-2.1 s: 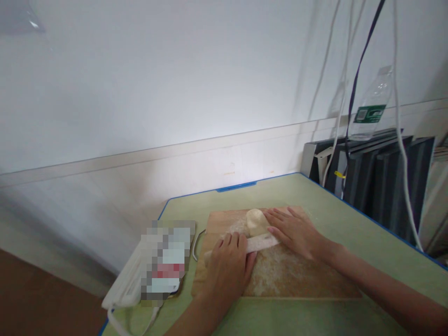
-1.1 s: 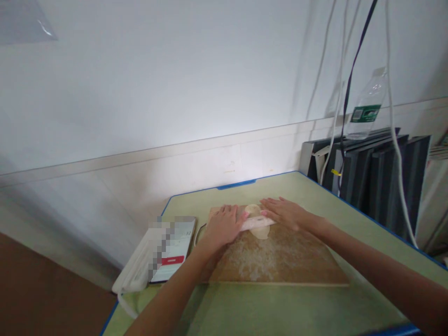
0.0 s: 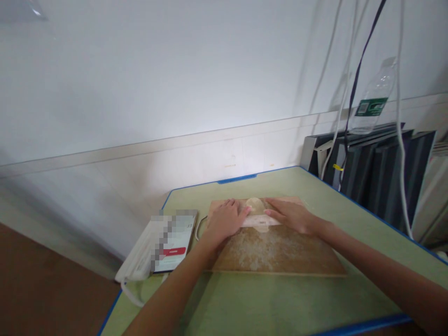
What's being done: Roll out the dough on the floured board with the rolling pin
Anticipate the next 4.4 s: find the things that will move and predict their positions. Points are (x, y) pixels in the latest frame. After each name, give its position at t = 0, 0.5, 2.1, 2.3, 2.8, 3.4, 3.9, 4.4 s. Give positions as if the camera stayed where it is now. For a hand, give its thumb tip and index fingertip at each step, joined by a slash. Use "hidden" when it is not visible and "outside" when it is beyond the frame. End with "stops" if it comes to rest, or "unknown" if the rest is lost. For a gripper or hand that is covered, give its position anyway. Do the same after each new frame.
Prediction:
floured rolling pin: (257, 220) (252, 214) (267, 257) (267, 265) (258, 238) (260, 250) stops
piece of dough: (258, 214) (255, 209) (263, 241) (263, 241) (264, 241) (264, 240) stops
wooden cutting board: (267, 233) (263, 229) (275, 274) (273, 275) (273, 268) stops
left hand: (249, 207)/(241, 206) (247, 204)/(240, 201) (255, 258)/(249, 233) (251, 283)/(248, 263) (257, 253)/(243, 248) (259, 264)/(248, 258) (256, 250)/(248, 232) (257, 252)/(248, 227)
right hand: (265, 211)/(261, 201) (259, 204)/(257, 200) (281, 258)/(270, 228) (287, 273)/(274, 249) (267, 227)/(259, 214) (271, 238)/(264, 225) (269, 236)/(264, 222) (268, 230)/(263, 219)

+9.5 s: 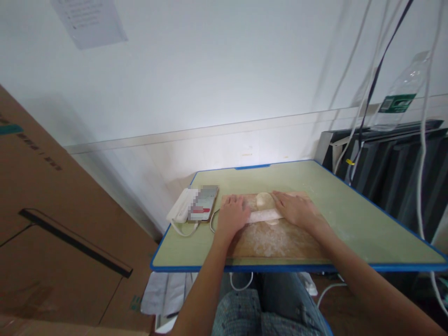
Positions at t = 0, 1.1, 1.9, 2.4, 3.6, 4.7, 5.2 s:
right hand: (277, 199)/(273, 193) (277, 200)/(271, 194) (277, 201)/(272, 198) (277, 200)/(272, 196) (281, 205)/(278, 203) (271, 207)/(270, 194) (265, 194)/(265, 187)

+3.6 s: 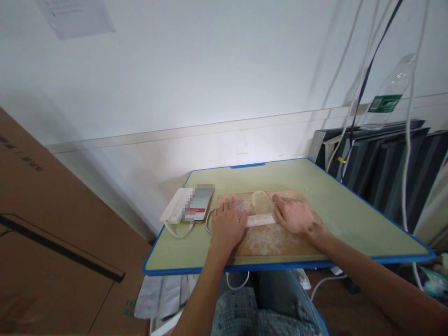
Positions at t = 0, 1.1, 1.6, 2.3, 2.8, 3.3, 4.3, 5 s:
floured rolling pin: (260, 220) (258, 216) (256, 209) (257, 216) (255, 219) (256, 220) (257, 224) (260, 229)
left hand: (242, 211)/(234, 199) (244, 213)/(239, 203) (241, 204)/(236, 200) (242, 211)/(237, 206) (242, 212)/(238, 205) (241, 213)/(238, 207) (240, 218)/(238, 212) (239, 235)/(242, 227)
right hand: (277, 205)/(273, 203) (267, 207)/(266, 194) (261, 194)/(261, 187) (264, 203)/(264, 189) (266, 212)/(268, 194) (269, 217)/(267, 199) (275, 226)/(268, 206) (282, 234)/(275, 224)

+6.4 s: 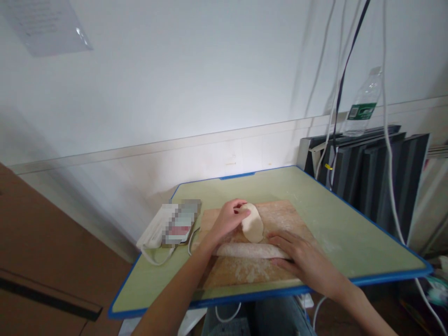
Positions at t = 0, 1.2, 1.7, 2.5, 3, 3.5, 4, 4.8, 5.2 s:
floured rolling pin: (250, 250) (250, 250) (249, 249) (247, 254) (243, 227) (241, 222) (245, 231) (247, 242) (248, 248)
piece of dough: (252, 223) hidden (241, 218) (245, 227) (245, 230) (247, 230) (247, 231) (248, 231) (247, 228)
right hand: (273, 260)/(265, 247) (273, 258)/(266, 245) (274, 259)/(267, 245) (275, 259)/(266, 245) (260, 218)/(260, 218) (255, 210)/(259, 220) (263, 222)/(260, 224) (268, 237)/(264, 233) (269, 242)/(268, 243)

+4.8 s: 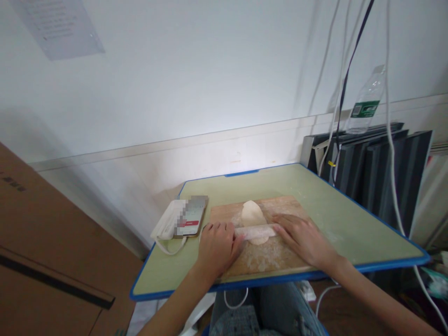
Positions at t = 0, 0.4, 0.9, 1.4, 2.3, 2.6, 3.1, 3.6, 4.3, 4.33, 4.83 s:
floured rolling pin: (254, 232) (256, 238) (256, 241) (257, 243) (254, 232) (253, 230) (257, 239) (260, 249) (254, 230) (254, 229) (253, 224)
left hand: (240, 234)/(232, 235) (243, 240)/(233, 242) (242, 245)/(233, 247) (242, 245)/(234, 248) (239, 223)/(233, 238) (239, 224)/(234, 235) (243, 233)/(233, 249) (244, 249)/(237, 255) (243, 228)/(235, 235) (242, 227)/(235, 234) (237, 218)/(232, 229)
right hand: (275, 227)/(270, 224) (276, 231)/(274, 233) (276, 234)/(272, 232) (275, 237)/(270, 231) (266, 214)/(260, 212) (264, 210)/(258, 210) (272, 224)/(262, 216) (277, 242)/(266, 226) (267, 231)/(264, 216) (265, 229)/(263, 217) (267, 213)/(272, 224)

